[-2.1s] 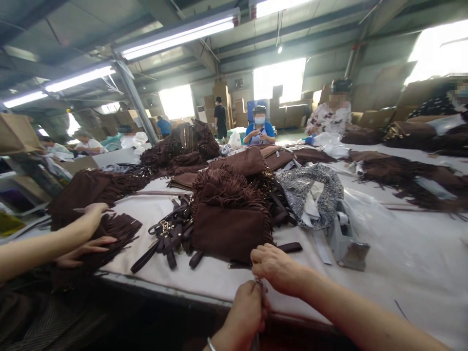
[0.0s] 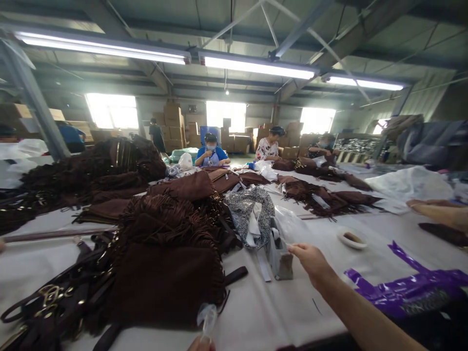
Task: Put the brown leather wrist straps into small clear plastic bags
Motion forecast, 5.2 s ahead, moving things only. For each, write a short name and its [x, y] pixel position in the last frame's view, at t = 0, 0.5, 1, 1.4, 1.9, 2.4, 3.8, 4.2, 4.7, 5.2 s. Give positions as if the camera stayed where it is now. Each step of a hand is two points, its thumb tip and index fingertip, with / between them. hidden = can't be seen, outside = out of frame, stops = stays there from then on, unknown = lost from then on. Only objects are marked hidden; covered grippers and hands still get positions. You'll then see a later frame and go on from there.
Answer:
brown wrist strap in clear sleeve: hidden [207, 329] [202, 344] outside outside outside outside outside outside outside
right hand: [289, 250]/[289, 255] [265, 305]/[269, 314] outside [205, 350]/outside outside outside [209, 347]/outside [200, 342]/outside [209, 329]/[219, 342] [219, 308]/[224, 315]

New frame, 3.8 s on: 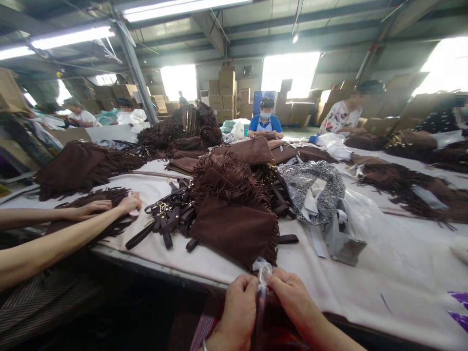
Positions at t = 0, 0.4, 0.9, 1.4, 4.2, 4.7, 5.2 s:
brown wrist strap in clear sleeve: [261, 305] [263, 299] [268, 281] [303, 296] hidden [326, 257] [326, 257]
small clear plastic bag: hidden hidden hidden hidden hidden [378, 221] [311, 274]
left hand: [260, 276]/[260, 287] [256, 279]/[259, 291] [275, 312]/[275, 319] [261, 263]/[259, 261] unknown
right hand: [263, 274]/[268, 290] [258, 268]/[266, 281] [263, 263]/[270, 275] [275, 252]/[278, 260] unknown

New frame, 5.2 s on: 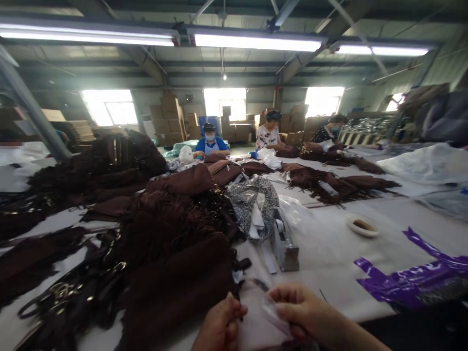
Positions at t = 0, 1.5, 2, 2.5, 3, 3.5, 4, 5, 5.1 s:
brown fringed pouch: [179, 291] hidden hidden [181, 297] [179, 300] stops
small clear plastic bag: [260, 317] hidden hidden [249, 330] outside outside stops
right hand: [276, 307]/[273, 305] [354, 226]/[359, 225] [354, 219]/[352, 226] unknown

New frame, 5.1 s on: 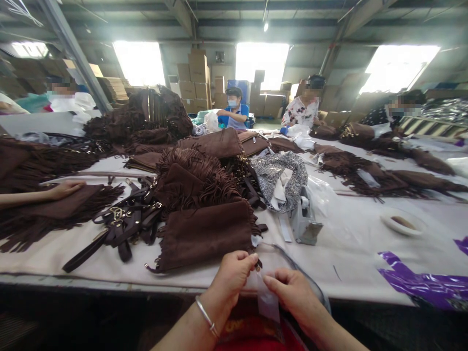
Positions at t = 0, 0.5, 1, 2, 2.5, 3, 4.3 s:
small clear plastic bag: [267, 295] [267, 293] [263, 292] [255, 272] [254, 265] [244, 276] [241, 283]
left hand: [258, 255]/[253, 268] [259, 256]/[253, 268] [252, 262]/[254, 273] [253, 255]/[254, 269] [254, 252]/[254, 262] [247, 270]/[249, 271] unknown

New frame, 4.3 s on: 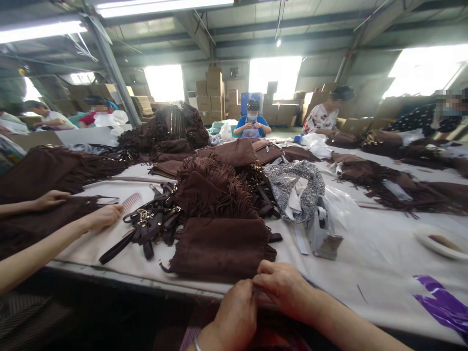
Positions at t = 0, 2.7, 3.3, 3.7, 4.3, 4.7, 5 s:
small clear plastic bag: [255, 290] [259, 283] [258, 282] [258, 281] [256, 279] stops
right hand: [262, 288]/[262, 290] [294, 267]/[299, 278] [279, 305]/[257, 271] [267, 317]/[261, 268] [271, 313]/[260, 274] [260, 316]/[264, 276] [256, 321]/[265, 277]

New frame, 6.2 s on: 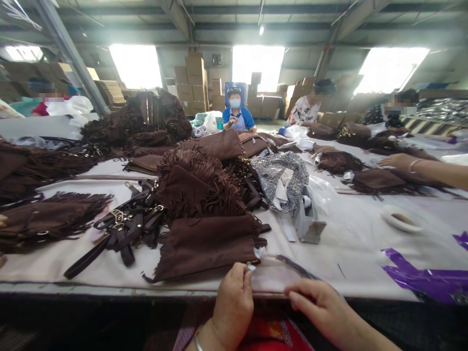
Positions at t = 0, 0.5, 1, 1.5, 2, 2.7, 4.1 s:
small clear plastic bag: [250, 269] [251, 275] [249, 283] [244, 281] [244, 288] [254, 311] [259, 307]
left hand: [248, 273]/[252, 276] [246, 270]/[248, 273] [247, 270]/[246, 281] [243, 280]/[245, 290] [242, 284]/[248, 308] [237, 284]/[250, 308] [235, 297]/[233, 299]
right hand: [288, 299]/[285, 308] [256, 274]/[258, 282] [251, 282]/[255, 295] [246, 284]/[246, 295] [250, 288]/[250, 291] [250, 282]/[256, 302] [251, 278]/[256, 294]

